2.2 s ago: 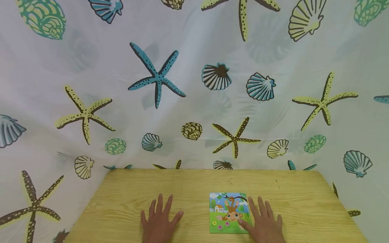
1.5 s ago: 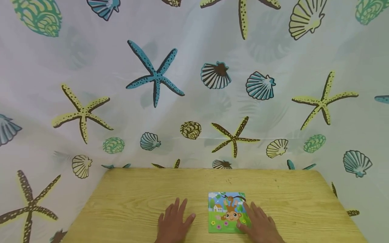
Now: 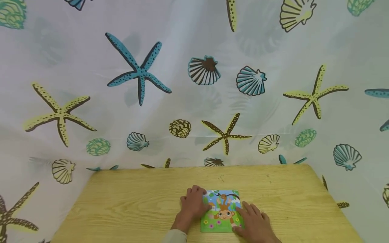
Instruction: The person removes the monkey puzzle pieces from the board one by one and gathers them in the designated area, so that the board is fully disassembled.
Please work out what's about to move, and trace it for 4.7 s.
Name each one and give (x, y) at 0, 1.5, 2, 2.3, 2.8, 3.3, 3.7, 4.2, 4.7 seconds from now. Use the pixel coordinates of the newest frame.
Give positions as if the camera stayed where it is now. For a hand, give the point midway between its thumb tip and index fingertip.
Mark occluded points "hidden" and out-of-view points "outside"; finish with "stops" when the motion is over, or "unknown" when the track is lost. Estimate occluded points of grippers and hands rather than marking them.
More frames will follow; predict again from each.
puzzle piece with leaves and sky: (211, 196) (211, 196) (211, 196) (211, 196) (210, 195) (197, 196) (169, 197) (168, 194) (163, 197)
left hand: (198, 191) (201, 190) (201, 190) (200, 190) (199, 189) (186, 185) (162, 186) (165, 183) (201, 186)
right hand: (221, 208) (221, 201) (219, 199) (214, 196) (212, 196) unknown

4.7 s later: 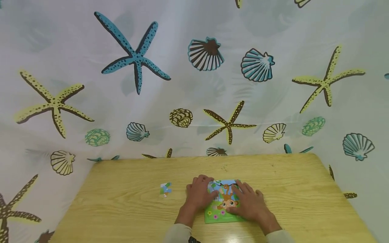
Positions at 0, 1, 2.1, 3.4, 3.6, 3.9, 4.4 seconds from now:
puzzle piece with monkey tail: (222, 186) (220, 186) (188, 184) (183, 186) stops
left hand: (203, 178) (209, 181) (177, 174) (207, 178) (212, 178) (217, 180) (218, 180)

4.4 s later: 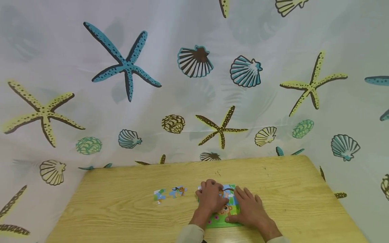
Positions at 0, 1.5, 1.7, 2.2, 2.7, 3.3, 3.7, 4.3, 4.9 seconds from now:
puzzle piece with dark branch: (229, 191) (229, 191) (229, 191) (229, 191) (229, 191) (228, 191) (228, 191) (193, 198) (184, 205)
left hand: (212, 185) (214, 185) (214, 185) (214, 185) (214, 186) (215, 185) (213, 182) (183, 186) (174, 192)

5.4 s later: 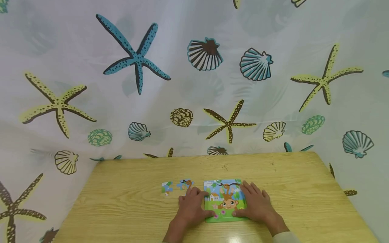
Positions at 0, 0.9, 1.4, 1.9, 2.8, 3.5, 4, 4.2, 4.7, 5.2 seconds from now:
puzzle piece with house: (213, 197) (213, 197) (214, 199) (216, 197) (171, 200) stops
left hand: (200, 194) (201, 192) (201, 190) (203, 185) (161, 188) (195, 187) (213, 187) (214, 187) (213, 186) (214, 184)

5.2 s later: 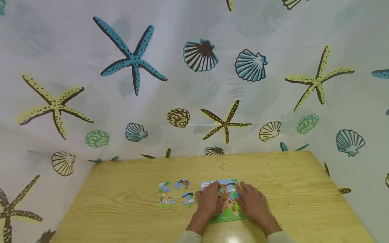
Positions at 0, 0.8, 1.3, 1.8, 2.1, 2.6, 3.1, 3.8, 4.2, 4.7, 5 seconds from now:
puzzle piece with monkey face: (224, 197) (197, 202) (171, 211) (165, 218) stops
left hand: (211, 184) (189, 183) (165, 195) (160, 199) (179, 193) (212, 190) (214, 190) (216, 190) (214, 186) stops
right hand: (221, 185) (221, 185) (221, 186) (220, 186) (220, 186) (219, 187) (220, 188) (220, 195) stops

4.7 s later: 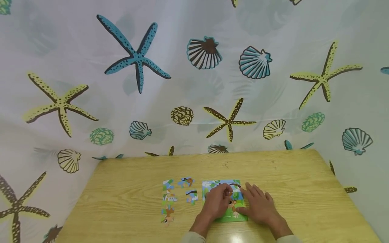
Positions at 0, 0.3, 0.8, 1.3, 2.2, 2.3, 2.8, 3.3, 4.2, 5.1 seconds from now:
puzzle piece with green tree: (232, 193) (231, 191) (199, 199) (192, 210) hidden hidden hidden hidden hidden hidden
left hand: (218, 187) (218, 184) (191, 187) (179, 197) (200, 201) (200, 202) (200, 203) (199, 205) (202, 203) (204, 202)

